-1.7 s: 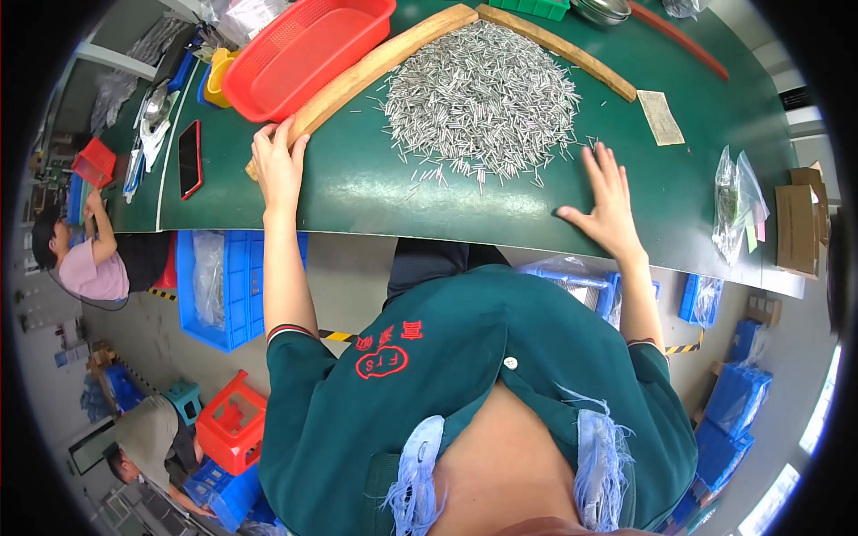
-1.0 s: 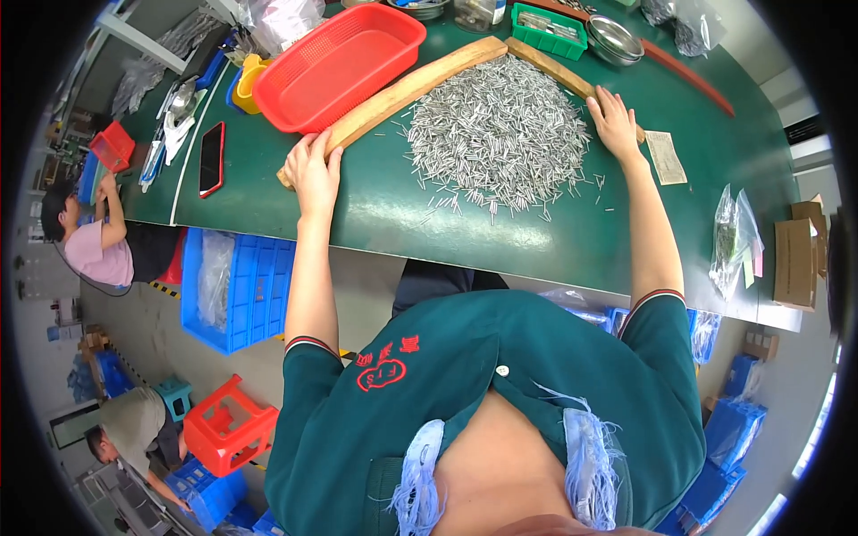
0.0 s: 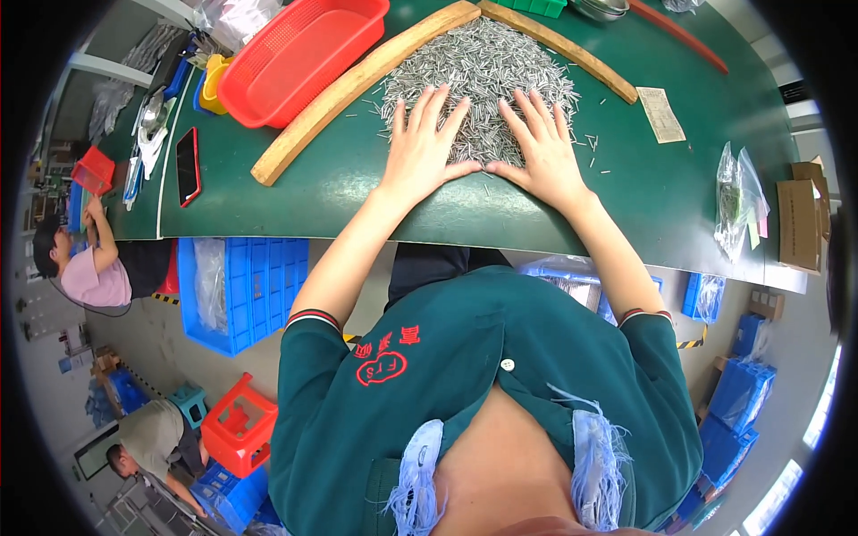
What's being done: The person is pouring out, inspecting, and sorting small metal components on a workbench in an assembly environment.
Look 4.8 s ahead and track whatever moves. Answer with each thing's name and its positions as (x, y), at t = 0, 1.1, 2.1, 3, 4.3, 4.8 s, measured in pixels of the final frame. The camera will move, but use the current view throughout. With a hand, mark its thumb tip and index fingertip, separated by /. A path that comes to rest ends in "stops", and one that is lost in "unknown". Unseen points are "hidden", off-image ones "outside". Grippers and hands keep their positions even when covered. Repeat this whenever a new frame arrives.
left hand: (478, 168)/(468, 104) (479, 106)/(482, 98) (490, 103)/(497, 88) (492, 105)/(498, 89) (486, 107)/(500, 84) (491, 111)/(503, 87)
right hand: (491, 168)/(504, 104) (502, 120)/(506, 113) (504, 111)/(504, 99) unknown

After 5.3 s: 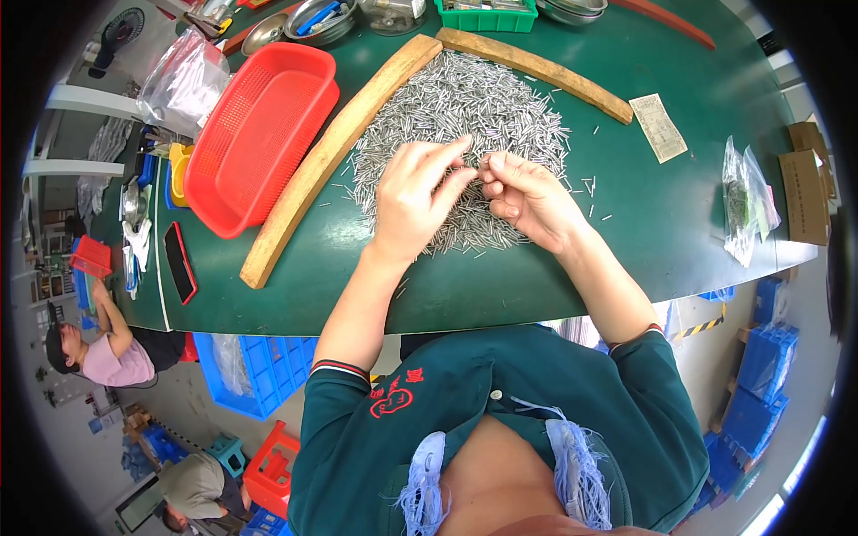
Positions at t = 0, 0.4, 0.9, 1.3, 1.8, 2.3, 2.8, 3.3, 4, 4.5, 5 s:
small bunch of metal pins: (483, 163) (481, 164) (482, 162) (475, 164) (470, 163) (476, 165) (477, 172) (470, 165) (470, 172) (465, 165) (474, 165)
left hand: (473, 177)/(471, 148) (464, 187)/(465, 169) (457, 165)/(461, 151) (458, 162)/(464, 148) (447, 157)/(464, 149) (453, 161)/(472, 155) (458, 166)/(476, 164) (456, 158)/(470, 150) (458, 163)/(464, 146) (456, 170)/(465, 144) (460, 166)/(463, 154)
right hand: (495, 160)/(483, 168) (502, 156)/(490, 162) (504, 157)/(490, 161) (490, 165)/(473, 176) (492, 165)/(472, 175) (494, 167)/(486, 163) (485, 177)/(473, 162) (507, 156)/(487, 148) (483, 174)/(471, 184) (474, 170)/(469, 179) (484, 167)/(475, 172)

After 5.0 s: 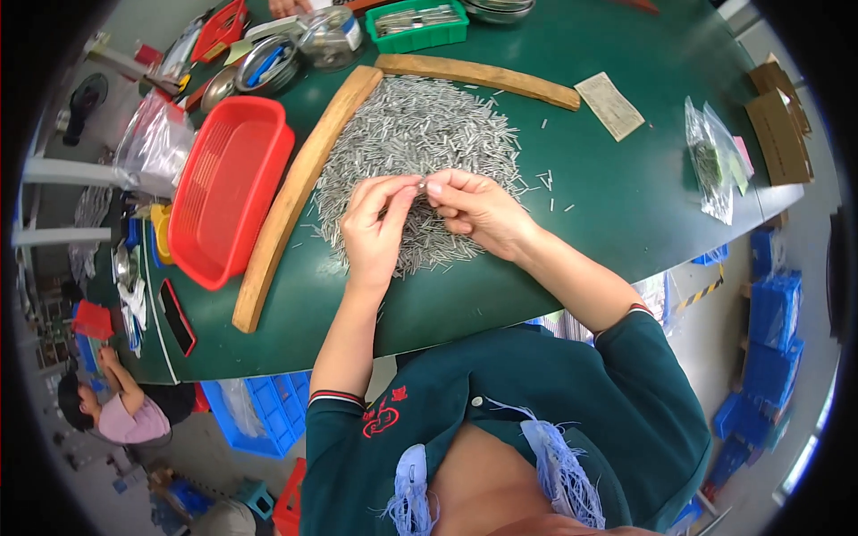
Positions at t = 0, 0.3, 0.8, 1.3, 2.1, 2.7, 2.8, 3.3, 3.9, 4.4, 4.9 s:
small bunch of metal pins: (422, 186) (425, 191) (430, 197) (429, 196) (429, 194) (410, 174) (458, 170) (430, 171) (429, 190) stops
left hand: (410, 190)/(410, 177) (417, 192)/(420, 183) (418, 194)/(429, 192) (419, 194)/(430, 191) (419, 193)/(429, 188) (405, 188)/(406, 175) (412, 197)/(399, 180) (408, 188)/(404, 180) (424, 195)/(431, 183) stops
right hand: (432, 185)/(425, 192) (431, 192)/(425, 193) (433, 197)/(425, 199) (433, 196)/(425, 198) (433, 194)/(425, 196) (447, 172)/(421, 176) (467, 152)/(440, 150) (451, 166)/(431, 168) (434, 189)/(429, 201) stops

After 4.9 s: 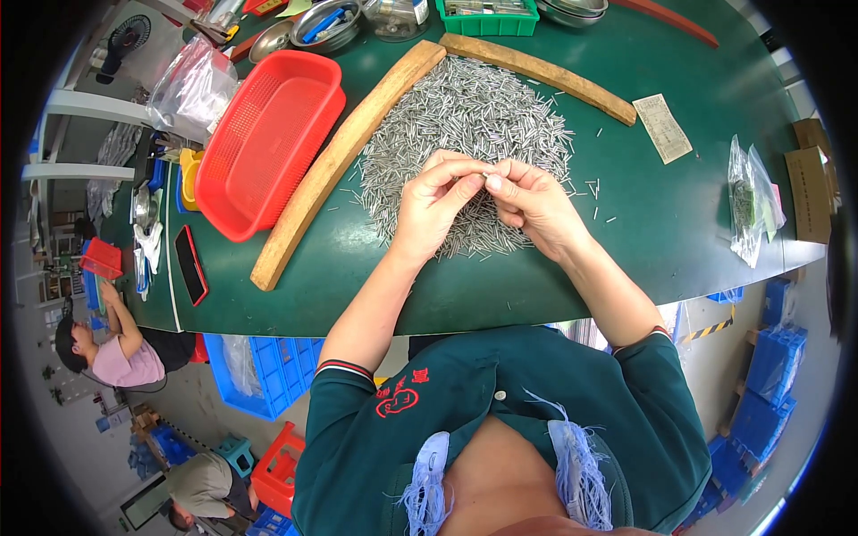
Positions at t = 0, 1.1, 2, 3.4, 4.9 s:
small bunch of metal pins: (484, 176) (481, 166) (494, 164) (489, 179) (494, 198)
left hand: (480, 182)/(488, 168) (470, 176)/(474, 151) (464, 191)/(464, 182) (477, 183)/(477, 169) (449, 164)/(442, 152)
right hand: (491, 178)/(488, 185) (502, 162)/(479, 169) (510, 161)/(506, 170) (495, 173)/(484, 182) (510, 175)/(483, 174)

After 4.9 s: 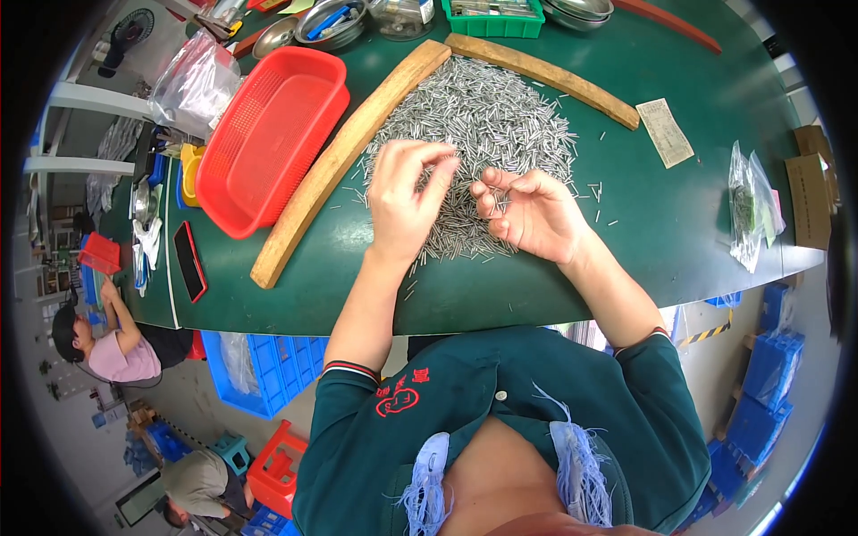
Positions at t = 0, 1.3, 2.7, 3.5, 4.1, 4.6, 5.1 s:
small bunch of metal pins: (497, 200) (478, 171) (470, 173) (506, 123) hidden hidden hidden
clear zip bag of metal parts with green label: (744, 208) (744, 208) (744, 208) (744, 208) (743, 200) (789, 155) (722, 197)
left hand: (453, 165)/(447, 153) (462, 167)/(472, 159) (456, 174)/(460, 166) (435, 173)/(437, 156) (356, 268)/(359, 253) (440, 234)/(450, 201) (621, 271)/(608, 186)
right hand: (514, 177)/(487, 175) (497, 170)/(482, 169) (481, 175)/(470, 181) (527, 125)/(502, 118) (766, 196)/(765, 198) unknown

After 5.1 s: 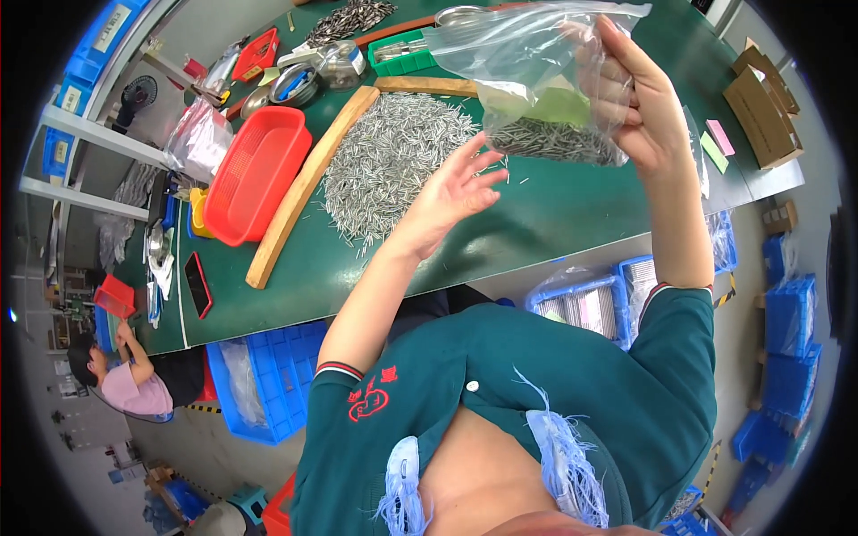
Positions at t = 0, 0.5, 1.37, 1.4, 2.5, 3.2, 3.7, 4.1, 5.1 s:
clear zip bag of metal parts with green label: (543, 91) (597, 162) (589, 176) (588, 176) (650, 161) (660, 115) (631, 83) stops
left hand: (490, 184)/(483, 139) (539, 227)/(525, 154) (529, 267)/(513, 184) (528, 267)/(512, 184) (496, 259)/(509, 227) (335, 257)/(346, 246) (301, 269)/(309, 256) (304, 262)/(310, 249) (297, 264)/(298, 256)
right hand: (608, 26)/(559, 27) (637, 81)/(609, 114) (595, 71)/(600, 116) (595, 71)/(600, 115) (685, 103)/(672, 122) (716, 88)/(686, 80) (669, 95)/(664, 88) (583, 113)/(566, 105) (573, 132)/(563, 121)

